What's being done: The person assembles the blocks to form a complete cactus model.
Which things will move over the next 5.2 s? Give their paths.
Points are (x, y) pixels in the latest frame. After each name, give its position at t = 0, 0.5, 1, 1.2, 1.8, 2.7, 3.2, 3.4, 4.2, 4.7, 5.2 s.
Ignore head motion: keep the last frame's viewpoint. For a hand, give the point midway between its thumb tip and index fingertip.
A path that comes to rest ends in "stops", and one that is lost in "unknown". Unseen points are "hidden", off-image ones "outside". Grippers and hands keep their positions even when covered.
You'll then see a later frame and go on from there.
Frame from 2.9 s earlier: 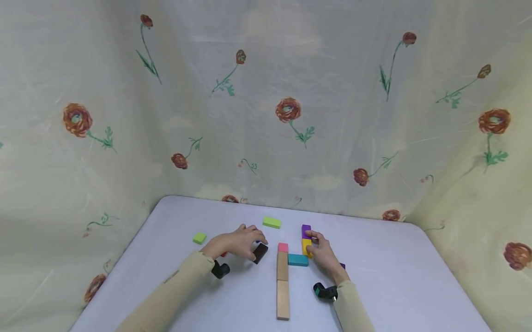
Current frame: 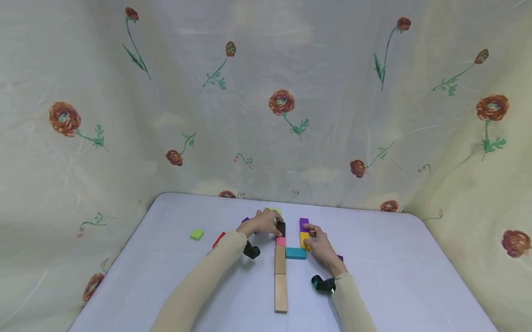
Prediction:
left hand: (287, 224) (287, 222) (277, 203) (276, 205) (276, 209) (273, 215) (274, 218) (274, 217) (281, 219) stops

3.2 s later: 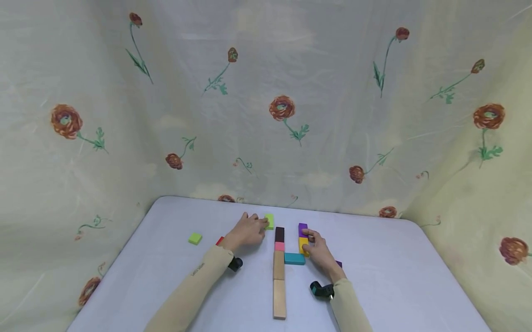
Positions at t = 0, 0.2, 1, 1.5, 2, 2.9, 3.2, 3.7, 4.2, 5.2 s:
long lime green block: (269, 221) (271, 220) (280, 220) stops
left hand: (273, 223) (273, 222) (280, 224) (282, 225) (283, 227) (280, 227) (281, 230) (288, 266) (287, 275) (288, 275)
right hand: (306, 234) (306, 234) (306, 234) (307, 234) (306, 234) (306, 233) (306, 234) (306, 233) (308, 229) (338, 252)

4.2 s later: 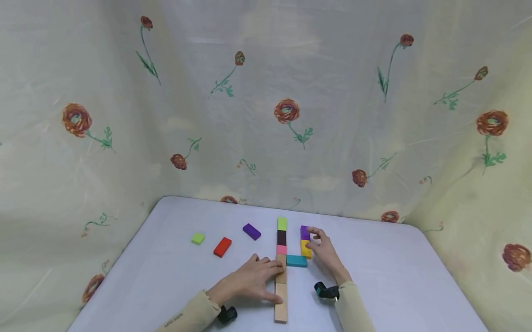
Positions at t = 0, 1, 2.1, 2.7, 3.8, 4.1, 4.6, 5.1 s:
small dark purple square block: (340, 268) (337, 270) (337, 268) (323, 247) (293, 242) stops
right hand: (310, 231) (340, 255) (341, 262) (327, 242) (299, 237) stops

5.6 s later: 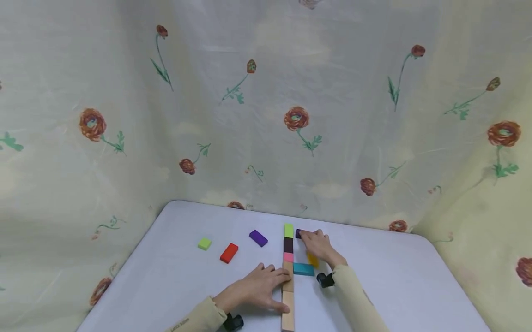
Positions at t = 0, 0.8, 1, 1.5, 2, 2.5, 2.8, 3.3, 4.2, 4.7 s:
small dark purple square block: (299, 233) (293, 220) stops
left hand: (296, 284) (295, 284) (295, 284) (295, 284) (296, 284) (296, 285) (296, 285) (296, 284) (283, 258) (267, 231)
right hand: (304, 229) (299, 218) (296, 217) (295, 218) (295, 214) (306, 228) (312, 238) (317, 242) (316, 246) (316, 246)

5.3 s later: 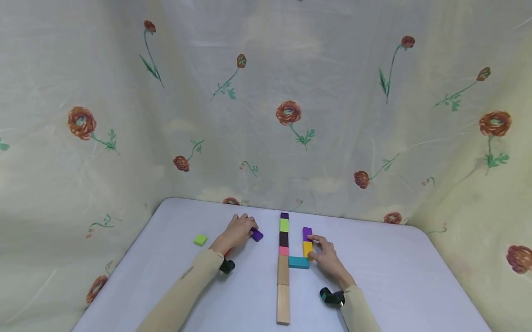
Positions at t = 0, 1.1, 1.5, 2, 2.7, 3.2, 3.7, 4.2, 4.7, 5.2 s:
long purple block: (256, 234) (260, 241) (268, 242) stops
red rectangular block: (228, 252) (228, 252) (228, 252) (228, 252) (228, 252) (226, 248) (226, 248) (229, 244) (241, 231) (256, 227)
left hand: (261, 227) (265, 235) (273, 237) (277, 237) (258, 231) (236, 240) (236, 244) (238, 238) (250, 228) (263, 222)

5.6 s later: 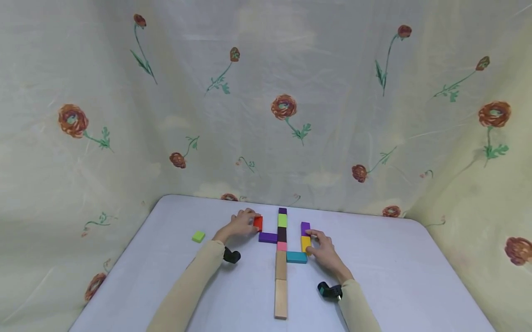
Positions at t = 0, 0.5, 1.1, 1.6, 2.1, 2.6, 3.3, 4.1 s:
small lime green square block: (198, 236) (198, 236) (198, 236) (198, 236) (198, 236) (199, 236) (199, 236) (225, 230)
left hand: (265, 219) (267, 220) (268, 219) (263, 218) (235, 219) (209, 227) (207, 230) (233, 224)

